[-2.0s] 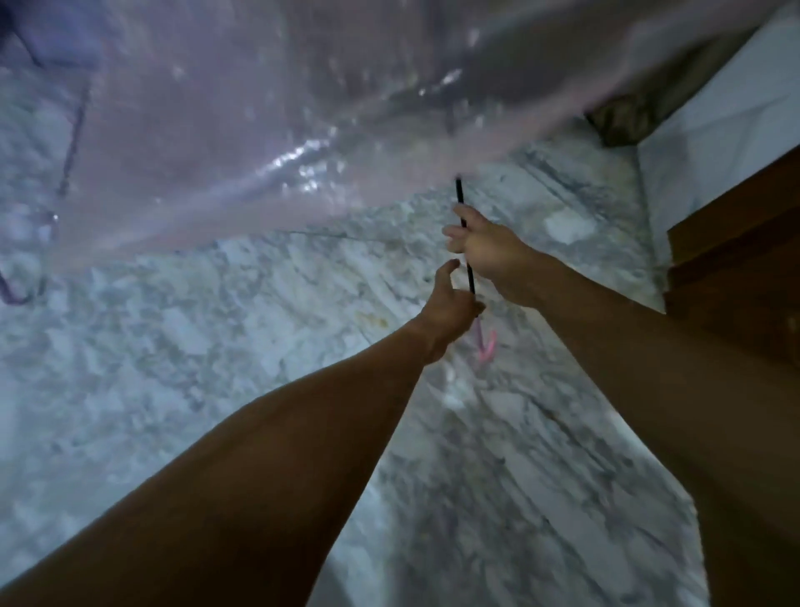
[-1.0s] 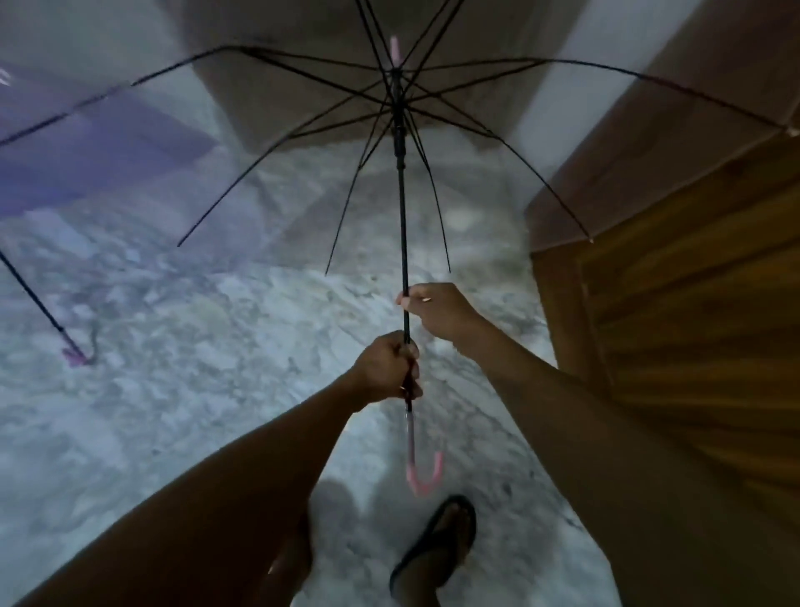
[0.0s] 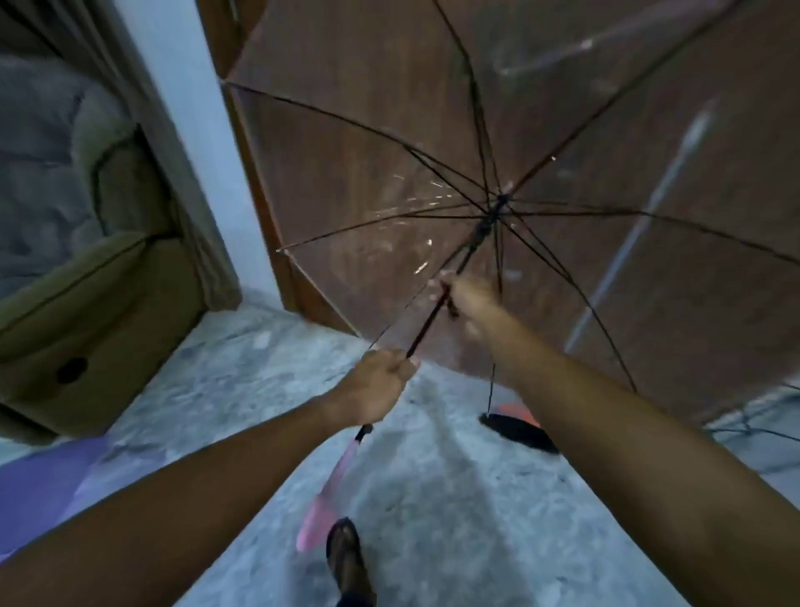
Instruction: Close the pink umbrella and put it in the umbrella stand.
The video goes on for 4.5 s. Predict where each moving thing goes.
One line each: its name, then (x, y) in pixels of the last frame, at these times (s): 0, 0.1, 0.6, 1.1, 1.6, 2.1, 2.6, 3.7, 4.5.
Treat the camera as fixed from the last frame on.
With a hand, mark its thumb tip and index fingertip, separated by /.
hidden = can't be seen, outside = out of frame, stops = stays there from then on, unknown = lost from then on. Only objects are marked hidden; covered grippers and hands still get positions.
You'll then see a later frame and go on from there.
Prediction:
pink umbrella: (472, 247) (592, 257) outside hidden hidden hidden hidden outside hidden
left hand: (417, 355)/(396, 379) (485, 375)/(463, 399) outside outside outside outside outside outside outside
right hand: (443, 282)/(437, 283) (535, 282)/(527, 280) outside outside outside outside outside outside outside

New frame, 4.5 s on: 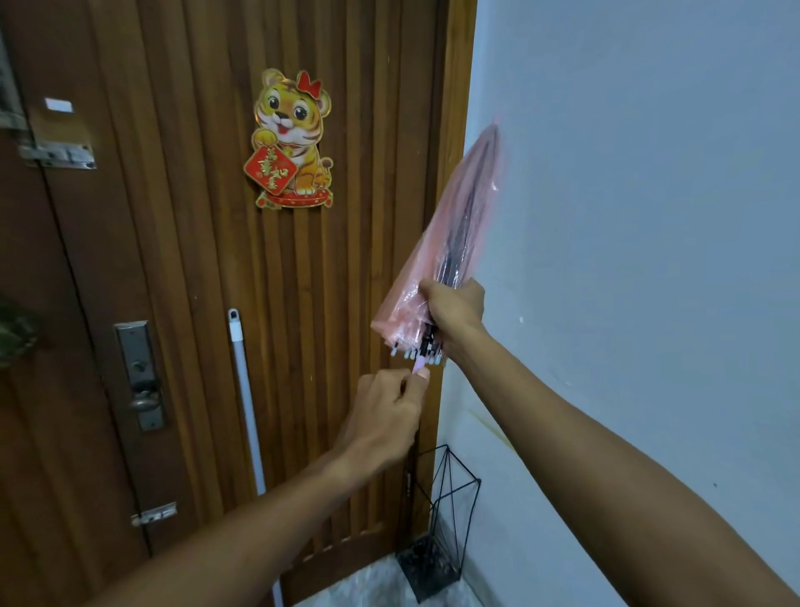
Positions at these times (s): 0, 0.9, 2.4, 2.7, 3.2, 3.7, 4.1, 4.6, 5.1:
pink umbrella: (446, 257) (346, 307) (299, 364) (355, 348) (330, 375) (327, 380) (329, 382) stops
left hand: (423, 364)/(407, 409) (363, 284)/(371, 294) (359, 375)/(355, 334) (352, 377)/(344, 372) (367, 370)/(358, 360) stops
right hand: (420, 285)/(438, 278) (374, 292)/(374, 277) (383, 356)/(377, 328) (377, 334)/(386, 320) (387, 325)/(396, 350) (396, 326)/(392, 335) (390, 340)/(390, 355) (391, 347)/(391, 360) (397, 324)/(399, 337)

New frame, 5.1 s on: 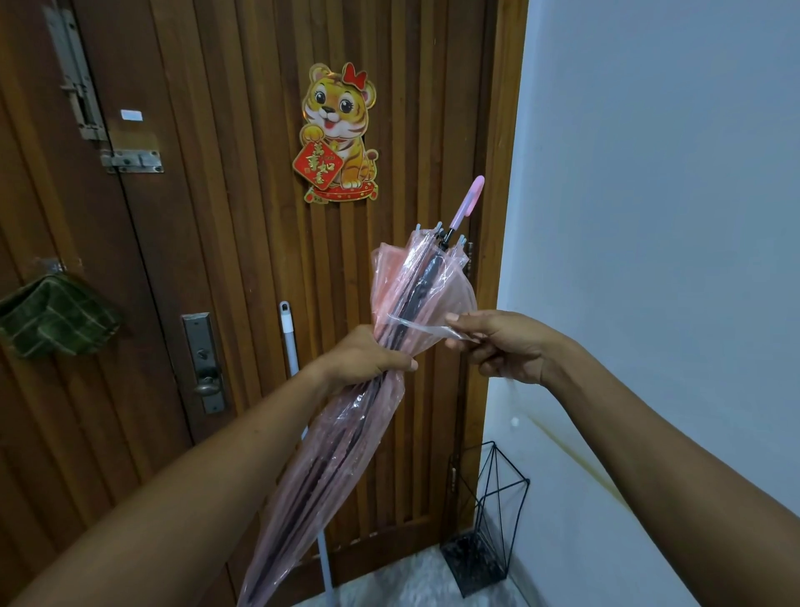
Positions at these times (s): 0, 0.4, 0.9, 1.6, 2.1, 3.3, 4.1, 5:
pink umbrella: (370, 382) (368, 383) (366, 390) (399, 378) (410, 372) (388, 367) (408, 363) (428, 363)
left hand: (414, 366)/(406, 353) (413, 366)/(405, 352) (411, 370)/(408, 351) (428, 367)/(457, 369) (442, 379)/(437, 367) (413, 369)/(410, 361) (450, 376)/(421, 332) (471, 370)/(440, 330)
right hand: (444, 319)/(445, 332) (442, 348)/(441, 338) (450, 335)/(438, 346) (430, 335)/(420, 326) (411, 324)/(417, 312) (426, 320)/(460, 341) (409, 325)/(424, 334) (439, 321)/(446, 326)

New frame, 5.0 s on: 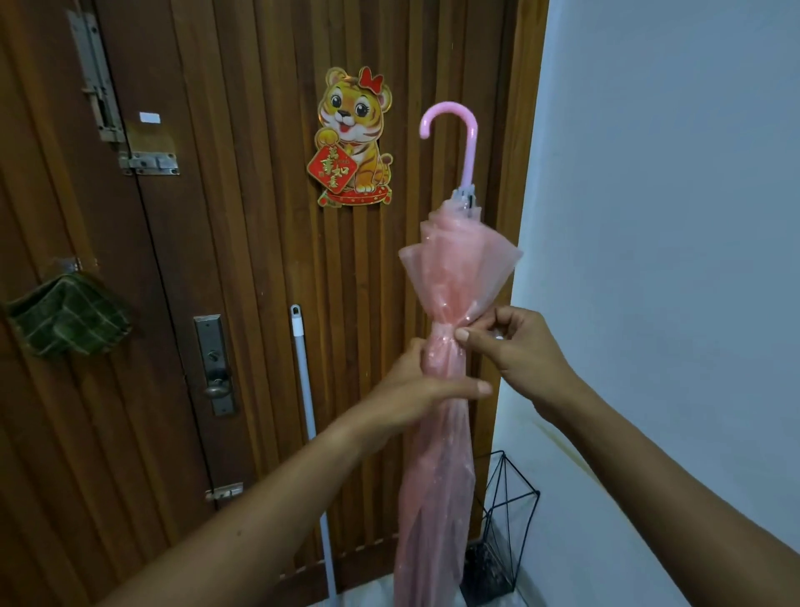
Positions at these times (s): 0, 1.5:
pink umbrella: (444, 375) (430, 388)
left hand: (489, 386)/(456, 341) (450, 364)/(466, 328)

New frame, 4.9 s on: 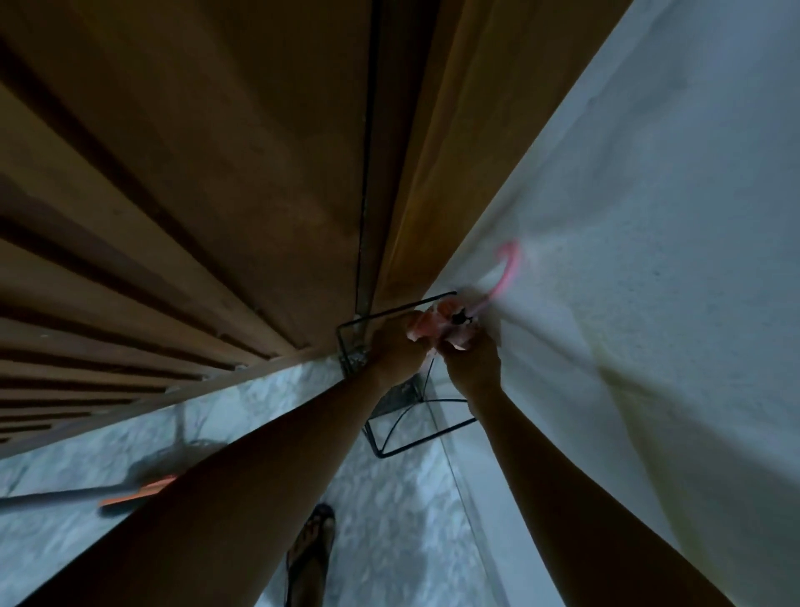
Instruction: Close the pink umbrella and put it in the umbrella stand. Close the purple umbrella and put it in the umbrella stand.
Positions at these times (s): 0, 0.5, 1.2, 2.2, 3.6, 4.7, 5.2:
pink umbrella: (444, 325) (421, 326) stops
left hand: (428, 342)/(419, 321) (360, 481)/(361, 446) unknown
right hand: (430, 341)/(450, 333) (413, 490)/(432, 456) unknown

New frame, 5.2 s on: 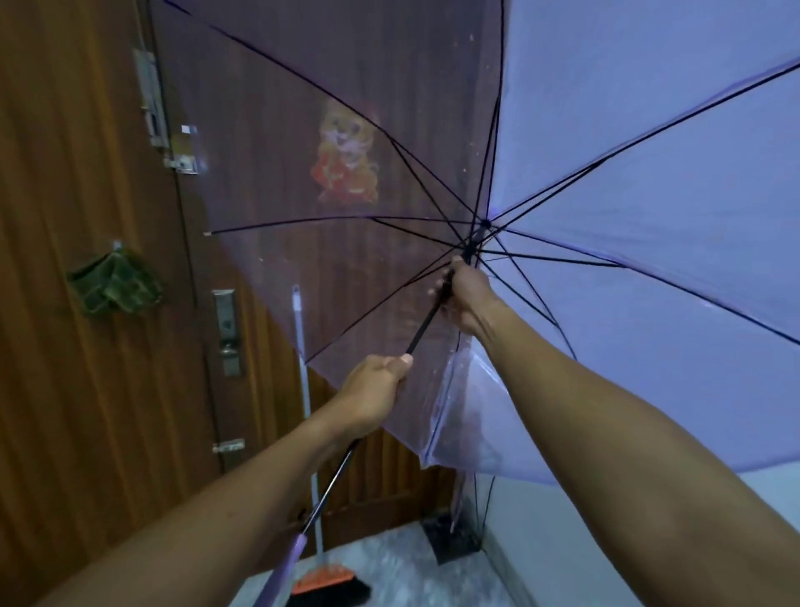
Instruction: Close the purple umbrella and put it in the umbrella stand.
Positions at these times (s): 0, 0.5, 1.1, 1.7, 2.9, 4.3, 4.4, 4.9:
purple umbrella: (462, 260) (439, 236) (470, 245) (476, 237) (460, 254) (479, 253) (478, 255) (439, 271)
left hand: (405, 350)/(393, 384) (419, 303)/(408, 324) (442, 300)/(432, 311) (450, 287)/(443, 299) (438, 325)/(438, 317) (460, 345)/(457, 344) (465, 346)/(464, 355) (448, 264)/(439, 277)
right hand: (454, 262)/(443, 276) (452, 250)/(449, 254) (467, 263)/(465, 268) (457, 262)/(457, 267) (441, 285)/(425, 295) (459, 271)/(470, 274) (463, 279)/(469, 275) (448, 299)/(440, 296)

